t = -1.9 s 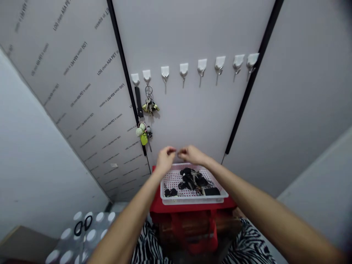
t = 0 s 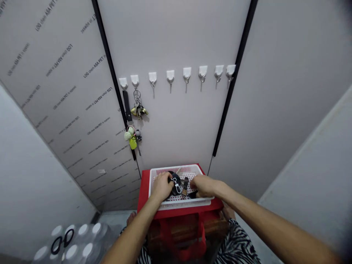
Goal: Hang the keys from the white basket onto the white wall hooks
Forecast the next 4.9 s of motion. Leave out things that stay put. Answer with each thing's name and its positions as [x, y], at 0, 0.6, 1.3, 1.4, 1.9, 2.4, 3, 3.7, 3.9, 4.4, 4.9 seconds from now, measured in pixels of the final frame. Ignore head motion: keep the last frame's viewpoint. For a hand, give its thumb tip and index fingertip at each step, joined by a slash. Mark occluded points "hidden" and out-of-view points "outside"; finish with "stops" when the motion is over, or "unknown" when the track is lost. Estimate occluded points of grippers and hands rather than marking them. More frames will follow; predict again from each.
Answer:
car key fob with braided strap: [193, 194] [194, 167] [174, 179] [173, 174] [165, 150] [155, 139] [155, 122] [158, 118] [157, 115] stops
black keys with long silver clip: hidden hidden hidden hidden [185, 190] [185, 190] [185, 190] [185, 190] [185, 190] [185, 190] [179, 184]
left hand: [170, 183]/[172, 179] [172, 172]/[174, 175] [175, 173]/[178, 174] [174, 169]/[176, 170] [168, 141]/[168, 145] [160, 124]/[160, 127] [155, 104]/[156, 107] [156, 98]/[157, 102] [157, 99]/[158, 102] [158, 134]/[159, 128] [172, 184]/[174, 179]
right hand: [199, 194]/[193, 191] [190, 166]/[193, 167] [171, 163]/[172, 169] [170, 161]/[172, 162] [160, 129]/[161, 132] unknown

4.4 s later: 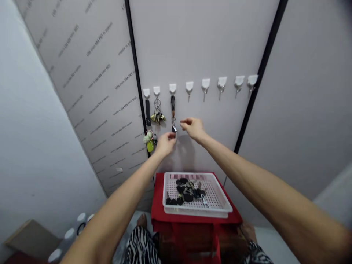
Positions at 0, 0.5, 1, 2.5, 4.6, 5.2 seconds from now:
black keys with long silver clip: [200, 196] [194, 190] [195, 183] [194, 137] [190, 113] [190, 113]
left hand: [176, 140]/[176, 135] [187, 190]/[188, 185] [193, 194]/[193, 186] [192, 137]/[194, 136] unknown
right hand: [182, 126]/[180, 124] [195, 190]/[194, 191] [200, 176]/[200, 179] [193, 127]/[191, 129] [194, 191]/[192, 185] [191, 186]/[185, 178]

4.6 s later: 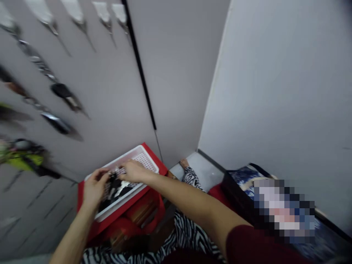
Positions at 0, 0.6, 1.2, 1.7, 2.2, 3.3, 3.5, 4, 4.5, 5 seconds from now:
black-headed keys on ring: hidden [112, 181] [119, 171] [108, 180] [103, 177] [60, 46] [66, 55] [72, 62] stops
right hand: [118, 178]/[118, 171] [111, 176]/[104, 172] [116, 165]/[114, 166] [105, 179]/[103, 181] [97, 172]/[102, 174] [36, 14]/[46, 27] [47, 30]/[55, 40] [107, 156]/[102, 156] [124, 174]/[119, 172] [118, 167]/[116, 167]

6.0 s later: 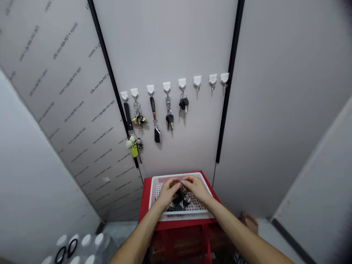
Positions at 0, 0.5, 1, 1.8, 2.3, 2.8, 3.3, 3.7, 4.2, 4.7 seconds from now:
round black keys with carabiner: [180, 191] [189, 154] [191, 144] [199, 101] [198, 104] stops
large bunch of black keys: hidden [185, 200] [185, 200] [185, 200] [185, 200] [182, 198] [183, 199] [177, 188] [179, 184] [198, 143]
left hand: [181, 185]/[182, 182] [190, 152]/[191, 148] [184, 134]/[188, 139] [200, 110]/[202, 101] [190, 145]/[190, 139] [176, 199]/[176, 197] [178, 203]/[179, 199] [175, 191]/[176, 185] [173, 181]/[175, 178] [195, 148]/[195, 142]
right hand: [181, 181]/[182, 183] [190, 139]/[192, 143] [189, 128]/[191, 132] [200, 86]/[200, 90] [204, 103]/[202, 99] [186, 197]/[182, 196] [187, 203]/[184, 200] [182, 193]/[179, 190] [183, 180]/[182, 183] [201, 135]/[200, 138]

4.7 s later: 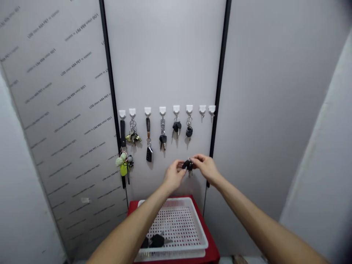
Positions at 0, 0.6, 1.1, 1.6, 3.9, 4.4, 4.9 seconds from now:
large bunch of black keys: [188, 166] [203, 122] [201, 125] stops
keys with large black head: [158, 241] [158, 241] [158, 241] [153, 238] [211, 126] stops
left hand: [185, 171]/[185, 164] [201, 131]/[201, 124] [172, 180]/[175, 171] [145, 240]/[149, 237] [158, 187]/[158, 184] [152, 149]/[143, 125] [158, 141]/[147, 113]
right hand: [191, 159]/[190, 161] [206, 116]/[206, 117] [199, 142]/[196, 138] [158, 244]/[157, 236] [203, 151]/[205, 156] [167, 148]/[175, 127] [166, 136]/[175, 110]

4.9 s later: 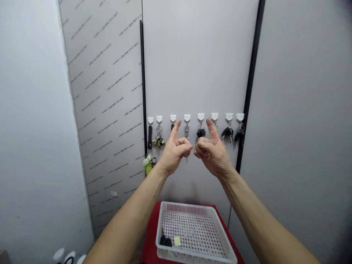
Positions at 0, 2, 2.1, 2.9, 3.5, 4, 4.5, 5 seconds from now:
black strap keychain with green charms: [149, 161] hidden [149, 157] [140, 156] [147, 158] [137, 136] [178, 216] [178, 216]
key bunch with brass ornament: [159, 140] hidden [154, 135] [157, 147] [158, 161] [178, 176] [190, 213] [190, 213]
car key fob with braided strap: [173, 128] [173, 129] [174, 133] [190, 213] [177, 223] stops
right hand: [199, 143]/[207, 120] [173, 121]/[173, 123] [173, 124]/[173, 127] [193, 213]/[190, 218] [151, 146]/[149, 147] [167, 162]/[165, 165] [196, 153]/[193, 152] [207, 121]/[205, 125]

